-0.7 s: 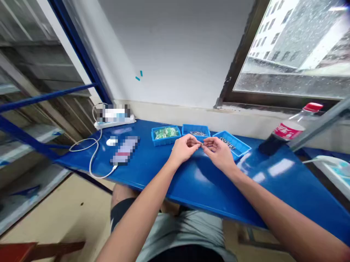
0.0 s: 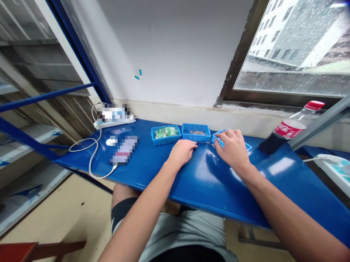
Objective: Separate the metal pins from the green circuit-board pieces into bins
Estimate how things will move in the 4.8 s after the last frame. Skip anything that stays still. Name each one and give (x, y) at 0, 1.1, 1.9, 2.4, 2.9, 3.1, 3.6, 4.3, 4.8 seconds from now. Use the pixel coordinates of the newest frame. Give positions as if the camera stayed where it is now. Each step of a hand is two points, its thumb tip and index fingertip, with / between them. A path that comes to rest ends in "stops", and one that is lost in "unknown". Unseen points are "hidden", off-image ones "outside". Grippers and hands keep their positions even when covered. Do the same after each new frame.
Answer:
small metal pin piece: hidden (202, 145) (200, 147) (203, 145) (200, 145) (201, 144) (199, 141) (203, 144) (209, 163)
left hand: (193, 149)/(199, 148) (199, 147)/(203, 139) (198, 149)/(202, 145) (203, 146)/(203, 149) (198, 148)/(202, 145) (199, 146)/(202, 142) (198, 144)/(198, 137) (200, 147)/(205, 134) (195, 142)/(198, 134)
right hand: (216, 140)/(215, 138) (204, 146)/(203, 142) (201, 148)/(202, 146) (203, 148)/(203, 146) (201, 146)/(203, 146) (201, 146)/(205, 141) (202, 146)/(205, 140) (203, 145)/(207, 138) (203, 157)/(211, 158)

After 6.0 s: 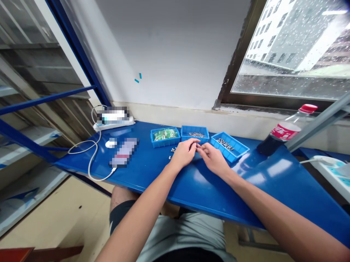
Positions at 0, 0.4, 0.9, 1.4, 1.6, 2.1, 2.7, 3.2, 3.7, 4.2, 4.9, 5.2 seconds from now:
small metal pin piece: (197, 146) (210, 153) (206, 147) (201, 145) (202, 144) (202, 144) (201, 145) (201, 145) (201, 143) (215, 136) hidden hidden
left hand: (197, 145)/(202, 142) (211, 159)/(214, 153) (206, 150)/(207, 148) (199, 146)/(202, 137) (199, 146)/(198, 135) (200, 147)/(200, 138) (200, 146)/(199, 138) (200, 142)/(195, 135) (200, 144)/(198, 133) (196, 141)/(199, 136) (194, 143)/(197, 139) (195, 144)/(198, 140)
right hand: (198, 149)/(200, 153) (208, 139)/(207, 146) (206, 141)/(205, 146) (201, 146)/(204, 145) (202, 146)/(205, 144) (203, 146)/(207, 145) (201, 146)/(205, 146) (201, 146)/(204, 146) (201, 148)/(201, 140) (218, 140)/(213, 135) (206, 154)/(199, 148) (206, 153)/(201, 149)

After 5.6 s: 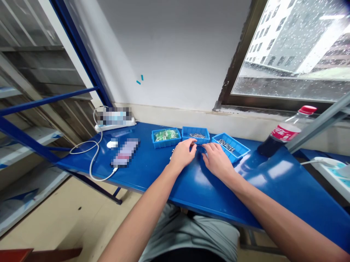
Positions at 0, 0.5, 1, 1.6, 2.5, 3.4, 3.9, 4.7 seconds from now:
left hand: (196, 145)/(199, 142) (197, 147)/(200, 143) (201, 147)/(203, 145) (202, 147)/(202, 147) (205, 148)/(204, 150) (202, 147)/(201, 149) (199, 151)/(201, 148) (201, 147)/(200, 142)

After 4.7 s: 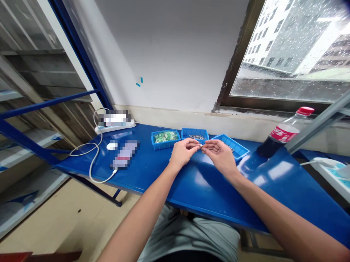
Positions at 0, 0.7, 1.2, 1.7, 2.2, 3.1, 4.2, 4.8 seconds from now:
small metal pin piece: (201, 146) (208, 144) hidden hidden hidden hidden hidden hidden
right hand: (203, 149)/(206, 144) (210, 146)/(206, 145) (209, 149)/(203, 146) (206, 153)/(202, 151) (205, 155)/(198, 155) (204, 153)/(199, 145) (203, 152)/(202, 153) (201, 151)/(199, 156)

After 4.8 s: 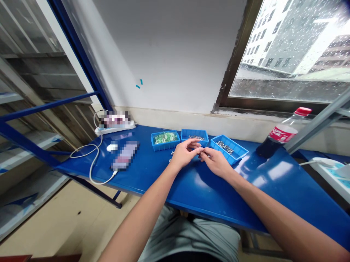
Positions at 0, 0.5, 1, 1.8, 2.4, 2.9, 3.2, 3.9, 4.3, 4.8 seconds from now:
small metal pin piece: hidden hidden hidden (197, 152) (200, 148) (200, 147) (203, 146) (201, 148) stops
left hand: (202, 149)/(201, 141) (198, 147)/(200, 141) (192, 150)/(196, 147) (193, 153)/(199, 147) (195, 152)/(200, 149) (200, 147)/(202, 145) (197, 147)/(195, 143) (202, 148)/(199, 145) (202, 149)/(199, 147) (202, 149)/(201, 150)
right hand: (201, 152)/(199, 157) (202, 147)/(200, 150) (204, 143)/(203, 151) (201, 155)/(197, 154) (204, 153)/(199, 150) (201, 151)/(199, 149) (204, 147)/(202, 146) (200, 151)/(199, 151) stops

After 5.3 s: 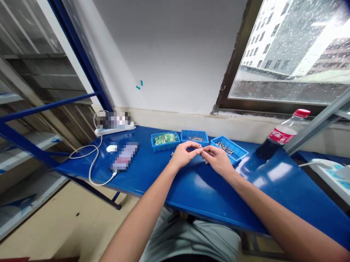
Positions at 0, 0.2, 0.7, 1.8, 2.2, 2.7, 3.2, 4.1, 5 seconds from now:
left hand: (203, 150)/(201, 149) (199, 146)/(200, 145) (197, 146)/(199, 147) (190, 153)/(195, 151) (191, 154)/(196, 152) (195, 155)/(198, 149) (198, 153)/(199, 152) (200, 153)/(203, 150) (200, 148)/(200, 140)

